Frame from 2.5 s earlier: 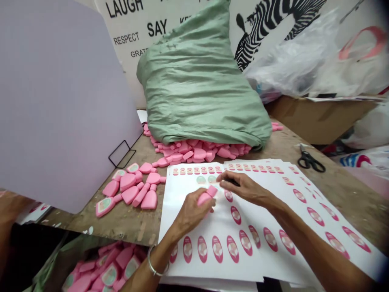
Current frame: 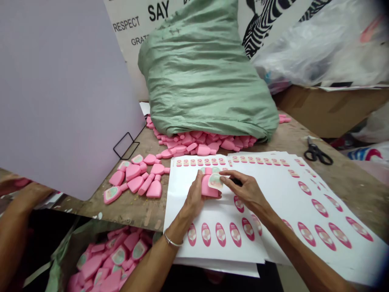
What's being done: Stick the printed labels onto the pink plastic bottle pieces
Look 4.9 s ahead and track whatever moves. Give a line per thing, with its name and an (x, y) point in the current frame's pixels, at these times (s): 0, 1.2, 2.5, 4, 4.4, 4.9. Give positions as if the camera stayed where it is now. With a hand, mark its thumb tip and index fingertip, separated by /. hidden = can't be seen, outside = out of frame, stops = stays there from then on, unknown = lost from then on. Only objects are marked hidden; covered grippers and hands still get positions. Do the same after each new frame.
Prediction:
black tweezers: (235, 180) (224, 178) (217, 174) (215, 176) (227, 176) (217, 184)
green printed label: (215, 182) (206, 191) hidden hidden hidden hidden
green printed label: hidden hidden hidden (206, 181) (209, 176) (198, 189)
left hand: (201, 169)/(215, 176) (216, 199)/(214, 185) (205, 177)/(202, 180) (192, 176)/(199, 179) (189, 173)/(201, 179) (186, 172)/(203, 177)
right hand: (222, 177)/(221, 175) (209, 189)/(214, 168) (215, 174)/(216, 176) (211, 178)/(216, 176) (213, 173)/(218, 178) (204, 183)/(202, 183)

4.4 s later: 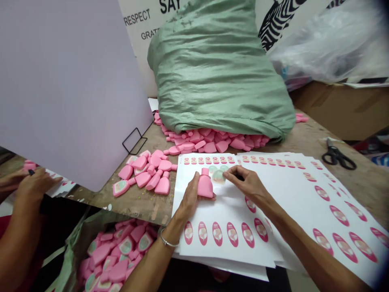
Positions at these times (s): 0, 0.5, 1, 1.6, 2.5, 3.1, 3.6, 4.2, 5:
pink plastic bottle: (205, 186) (207, 185) (207, 184) (208, 185) (162, 192) (137, 195) stops
black tweezers: (238, 176) (228, 184) (229, 184) (229, 182) (232, 148) (238, 146) (311, 188) (248, 170) (234, 167)
green printed label: (219, 175) (208, 187) (208, 186) (208, 185) hidden hidden hidden hidden hidden
left hand: (198, 171)/(210, 177) (196, 170)/(213, 176) (197, 169)/(213, 174) (218, 190)/(215, 179) unknown
right hand: (223, 172)/(228, 177) (214, 182)/(211, 181) (214, 182)/(212, 181) (215, 180)/(214, 180) (229, 150)/(226, 145) (238, 147)/(233, 145) (291, 182)/(287, 184) (241, 167)/(240, 168) (232, 166)/(233, 169)

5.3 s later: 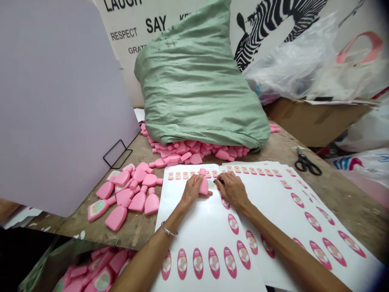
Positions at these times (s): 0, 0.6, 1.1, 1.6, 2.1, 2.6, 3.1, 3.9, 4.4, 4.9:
pink plastic bottle: (203, 184) (202, 184) (202, 185) (202, 184) (202, 184) (199, 182) (201, 191) (198, 192) (203, 208) (136, 190)
black tweezers: (219, 180) (219, 182) (220, 181) (221, 179) (218, 180) (230, 178) (223, 194) (221, 195) (215, 188) (211, 187)
green printed label: (211, 185) (211, 185) (211, 185) (211, 185) (211, 185) (214, 175) (203, 191) (199, 194) (204, 208) hidden
left hand: (205, 173)/(204, 179) (202, 174)/(203, 180) (202, 174)/(202, 180) (202, 173)/(202, 179) (201, 173)/(203, 179) (198, 171)/(202, 176) (188, 178)/(207, 185) (189, 179)/(205, 185) (210, 215)/(210, 200) (142, 187)/(141, 185)
right hand: (217, 180)/(218, 182) (216, 181)/(218, 184) (215, 180)/(219, 183) (216, 180)/(219, 180) (214, 181)/(217, 181) (219, 175)/(224, 179) (209, 190)/(207, 187) (206, 193)/(205, 185) (202, 189)/(205, 176) (193, 158)/(201, 160)

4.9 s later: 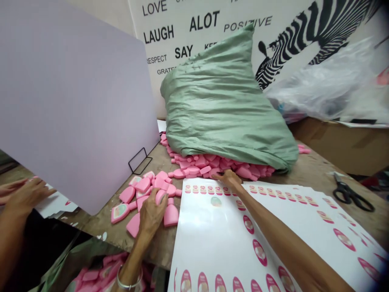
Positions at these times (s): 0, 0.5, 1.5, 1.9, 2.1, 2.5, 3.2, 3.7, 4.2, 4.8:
pink plastic bottle: hidden (220, 189) (210, 206) (210, 205) (207, 202) (209, 205) (207, 204) (211, 223) (116, 221) hidden
black tweezers: (239, 205) (234, 203) (228, 198) (228, 199) (242, 196) (233, 207) (229, 204) (226, 198) (226, 204) (227, 211)
green printed label: (216, 202) (216, 202) (216, 202) (216, 202) (222, 192) (211, 205) (207, 204) (211, 225) hidden hidden
left hand: (165, 195)/(164, 192) (206, 199)/(202, 189) (213, 198)/(211, 203) (212, 197)/(210, 200) (205, 193)/(209, 196) (199, 190)/(215, 197) (213, 202)/(214, 198) (220, 232)/(218, 216) (125, 213)/(128, 214) (137, 180)/(140, 173)
right hand: (214, 172)/(221, 175) (224, 189)/(230, 202) (225, 197)/(226, 199) (222, 198)/(226, 200) (229, 193)/(229, 194) (219, 203)/(216, 201) (217, 202)/(214, 200) (216, 201)/(217, 191) unknown

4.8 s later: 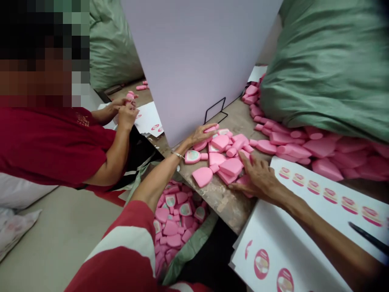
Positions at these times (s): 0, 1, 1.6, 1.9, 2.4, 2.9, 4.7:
pink plastic bottle: hidden hidden (158, 218) (171, 226) (179, 230) hidden hidden
bunch of pink plastic bottles: (224, 156) (170, 211) stops
right hand: (230, 181)/(239, 152) (227, 171)/(223, 158) (170, 204)/(175, 193) (172, 228)/(180, 217) (179, 233)/(188, 220) (233, 148)/(235, 136) (253, 133)/(250, 134)

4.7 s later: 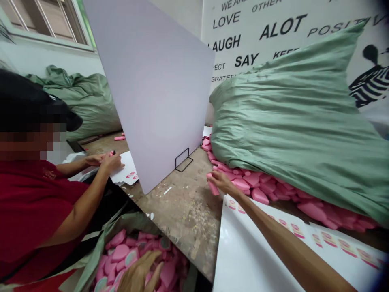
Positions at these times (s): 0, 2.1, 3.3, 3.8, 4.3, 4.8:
pink plastic bottle: (213, 184) (236, 233) outside outside outside outside
white label sheet: (258, 251) outside outside stops
left hand: (154, 247)/(154, 237) (251, 240)/(237, 227) outside outside (267, 272)/(276, 282) (268, 271)/outside
right hand: (207, 176)/(207, 176) outside outside outside outside outside

